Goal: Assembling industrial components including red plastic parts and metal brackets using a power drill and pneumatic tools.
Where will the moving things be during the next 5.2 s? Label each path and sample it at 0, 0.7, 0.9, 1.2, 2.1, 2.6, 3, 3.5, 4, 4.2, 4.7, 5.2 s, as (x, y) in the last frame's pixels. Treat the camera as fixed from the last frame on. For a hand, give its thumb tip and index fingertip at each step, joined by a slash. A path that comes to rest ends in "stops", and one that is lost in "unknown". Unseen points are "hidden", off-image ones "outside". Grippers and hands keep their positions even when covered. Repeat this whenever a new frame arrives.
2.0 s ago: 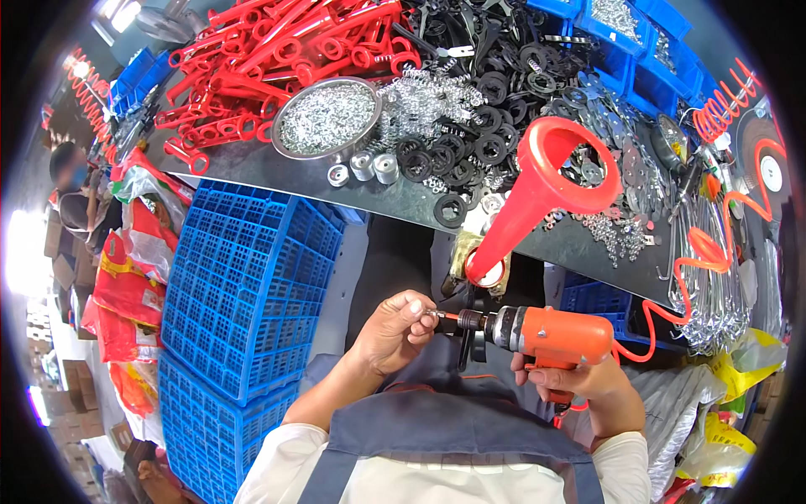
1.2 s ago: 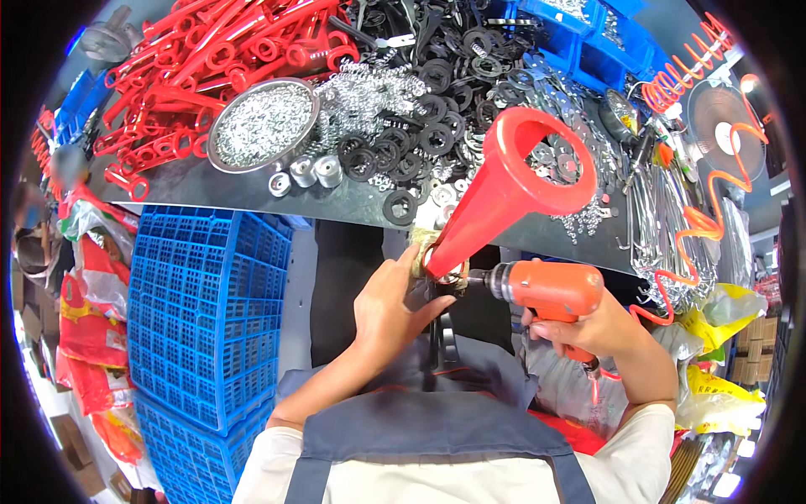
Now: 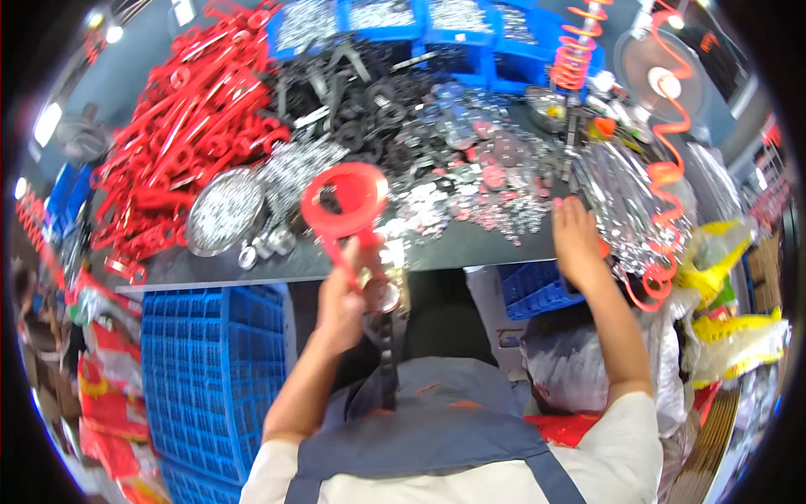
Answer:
orange pneumatic drill: (594, 242) (582, 219) stops
red caulking gun with black handle: (363, 258) (236, 294) (390, 257) (377, 247) (363, 242) (363, 239) (348, 267) (333, 269) (346, 257) (353, 257) (349, 249) (368, 231)
black pneumatic screwdriver: (573, 136) (573, 136) (573, 136) (573, 136) (573, 136) (573, 136) (575, 122) (588, 123) (561, 206) (565, 206) (560, 214) outside
round metal plunger disc: hidden hidden hidden hidden (430, 213) (355, 222) (316, 259) (283, 291) (314, 251) (324, 259) (332, 245) (371, 212)
left hand: (347, 285)/(361, 236) (184, 305)/(241, 266) (367, 282)/(393, 263) (362, 271)/(397, 259) (354, 282)/(378, 248) (358, 273)/(386, 249) (376, 280)/(364, 259) (359, 278)/(356, 264) (375, 267)/(371, 250) (377, 269)/(375, 254) (379, 264)/(375, 249) (392, 250)/(396, 251)
right hand: (556, 240)/(557, 217) (393, 339)/(391, 345) (391, 260)/(401, 234) (401, 243)/(400, 230) (431, 210)/(427, 212) (359, 187)/(380, 188) (558, 143)/(589, 136) (575, 127)/(580, 121) (538, 205)/(550, 187) (542, 206)/(550, 188) (530, 205)/(537, 196) outside

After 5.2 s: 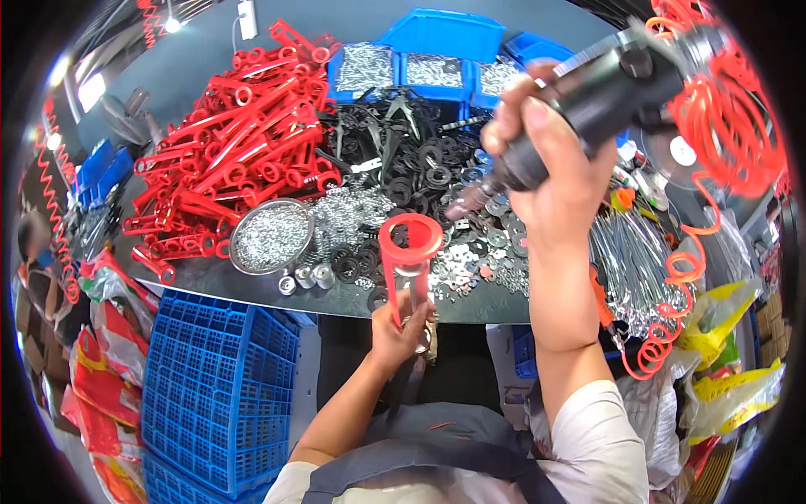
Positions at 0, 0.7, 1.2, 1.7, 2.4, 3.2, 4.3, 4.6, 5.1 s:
red caulking gun with black handle: (408, 283) (412, 285) (422, 288) (284, 314) (192, 352) (174, 310) hidden hidden hidden
black pneumatic screwdriver: (586, 111) (403, 104) (566, 159) hidden hidden hidden (583, 241) stops
left hand: (423, 301)/(425, 302) (427, 307)/(429, 306) (434, 312)/(433, 305) (292, 307)/(326, 299) (218, 361)/(220, 345) (212, 307)/(201, 296) (377, 138)/(371, 132) (373, 126)/(366, 125) (376, 140)/(369, 138)
right hand: (520, 116)/(531, 80) (367, 170)/(370, 136) (553, 180)/(557, 166) (496, 311)/(502, 264) (372, 396)/(355, 383) (395, 337)/(389, 330) (372, 343)/(373, 339) (373, 339)/(373, 334) (374, 335)/(372, 329)

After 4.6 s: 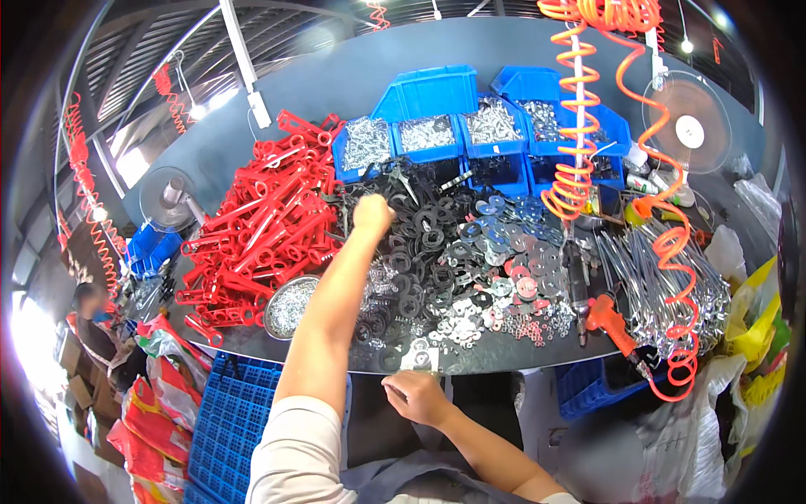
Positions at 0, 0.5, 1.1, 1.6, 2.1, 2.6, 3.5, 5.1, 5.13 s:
black caulking gun handle: hidden hidden (364, 380) (346, 417) (366, 419) (377, 418) (392, 441) (368, 408) (363, 410)
small metal bushing: hidden hidden hidden hidden (452, 320) (393, 385) (405, 399) (378, 410) (373, 410)
left hand: (379, 209)/(374, 209) (383, 221)/(378, 219) (367, 398)/(352, 385) (366, 415)/(357, 383) (358, 403)/(362, 381) (391, 391)/(389, 381) (401, 399)/(408, 400) (381, 420)/(374, 411) (377, 419)/(370, 412)
right hand: (387, 388)/(386, 385) (387, 385)/(385, 380) (387, 414)/(402, 415) (427, 331)/(428, 322) (447, 312)/(448, 312) (400, 384)/(400, 376) (409, 404)/(413, 397) (393, 422)/(388, 411) (386, 424)/(380, 411)

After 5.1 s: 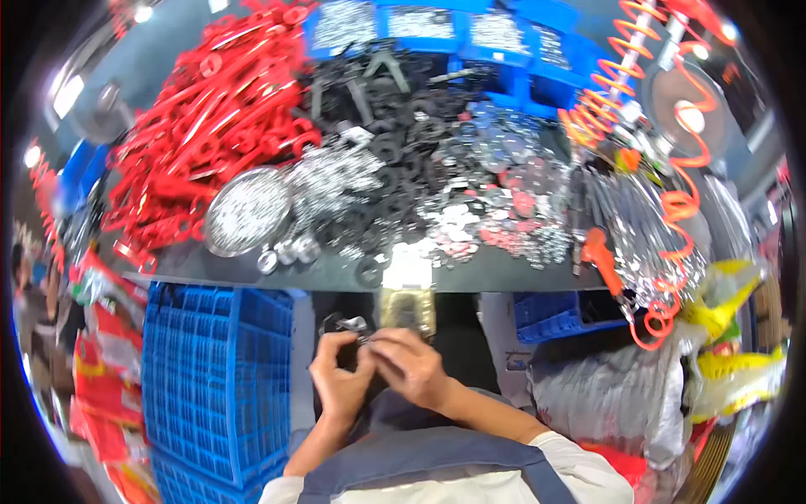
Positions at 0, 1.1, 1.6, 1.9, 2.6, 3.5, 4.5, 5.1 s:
black caulking gun handle: (349, 338) (345, 344) (367, 364) (375, 369) (373, 371) (377, 384) (322, 325) (322, 287)
hooked steel rod: hidden hidden hidden hidden hidden hidden (426, 368) (437, 386)
flat metal release plate: hidden hidden (515, 276) (399, 352) (378, 351) (389, 352) (264, 355) (352, 329)
small metal bushing: (364, 338) (347, 327) (370, 337) (379, 336) hidden hidden hidden hidden
left hand: (365, 348)/(357, 340) (339, 332)/(338, 324) (363, 340)/(358, 331) (376, 337)/(370, 329) (373, 347)/(370, 341) (385, 380)/(377, 328) (345, 351)/(325, 300) (285, 389)/(219, 318)
right hand: (381, 355)/(378, 341) (507, 268)/(503, 266) (509, 278)/(513, 270) (418, 366)/(419, 360) (393, 377)/(382, 363) (641, 280)/(642, 281) (446, 389)/(429, 364) (360, 303)/(377, 298)

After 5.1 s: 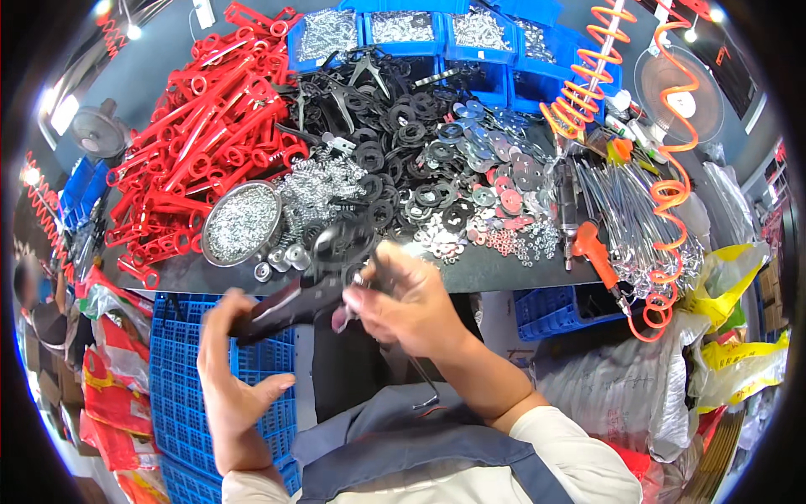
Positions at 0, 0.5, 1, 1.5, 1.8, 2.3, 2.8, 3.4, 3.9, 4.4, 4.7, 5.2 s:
black caulking gun handle: (317, 283) (261, 334) (291, 324) (312, 333) (310, 356) (329, 348) (327, 347) (344, 347) (352, 345) (358, 349) (357, 348) (337, 380)
hooked steel rod: (413, 363) (362, 366) (394, 369) (400, 374) (405, 380) (402, 370) (403, 376) (411, 378) (415, 377) (420, 378) (418, 377) (408, 390)
flat metal release plate: (343, 316) (317, 352) hidden hidden hidden hidden hidden hidden hidden hidden hidden hidden
small steel spring: hidden hidden hidden hidden hidden hidden (418, 183) (366, 300) (391, 302) (399, 302) (393, 303) hidden
left hand: (290, 367)/(236, 312) (290, 368)/(305, 323) (345, 320)/(353, 290) (355, 329)/(362, 315) (350, 361)/(347, 352) (369, 350)/(372, 342) (364, 338)/(366, 332) (383, 341)/(384, 329) (388, 346)/(387, 336) (392, 346)/(396, 317) (387, 344)/(391, 317) (379, 356)/(391, 309)
right hand: (347, 295)/(362, 291) (393, 272)/(394, 265) (409, 297)/(399, 288) (393, 303)/(387, 285) (368, 353)/(363, 339) (377, 227)/(377, 220) (415, 177)/(420, 175) (367, 288)/(356, 272) (376, 244)/(371, 239) (371, 288)/(368, 276) (369, 277)/(368, 267) (391, 290)/(368, 266)

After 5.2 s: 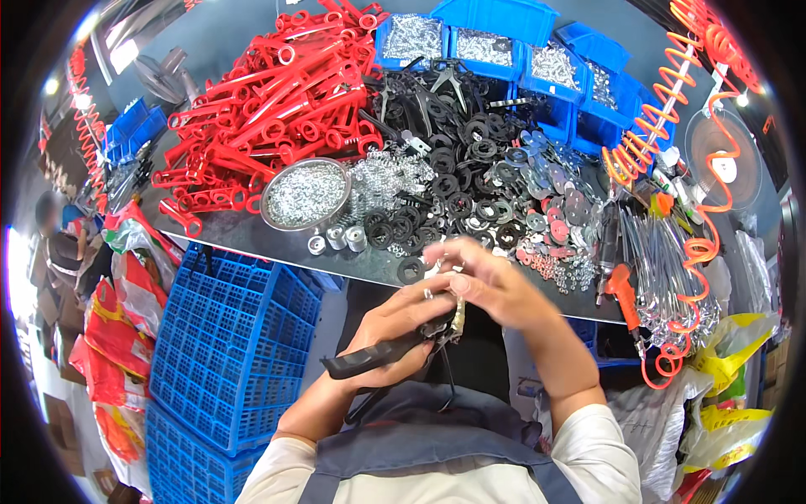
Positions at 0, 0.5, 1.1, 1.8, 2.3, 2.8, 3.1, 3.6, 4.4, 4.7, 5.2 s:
black caulking gun handle: (405, 343) (414, 354) (437, 348) (435, 343) (437, 337) (425, 340) (425, 340) (425, 340) (430, 349) stops
red caulking gun frame: hidden hidden hidden hidden hidden hidden (240, 166) (484, 210) (447, 278) (443, 264) (426, 258)
black plastic ring: hidden hidden hidden (471, 293) (443, 324) (449, 313) (449, 313) hidden hidden hidden hidden
left hand: (425, 341)/(451, 296) (421, 351)/(445, 320) (452, 345)/(447, 310) (452, 347)/(448, 312) (435, 336)/(433, 325) (335, 269)/(333, 257) (236, 180)/(244, 194) (407, 304)/(400, 293) (438, 341)/(434, 298) (441, 332)/(435, 295) (439, 329)/(427, 293)
right hand: (452, 280)/(431, 257) (455, 305)/(416, 304) (481, 271)/(484, 261) (485, 288)/(483, 284) (447, 310)/(455, 306) (506, 307)/(508, 308) (499, 304)/(501, 307) (412, 256)/(435, 196) (430, 277)/(417, 262) (501, 297)/(502, 283) (529, 229)/(532, 219)

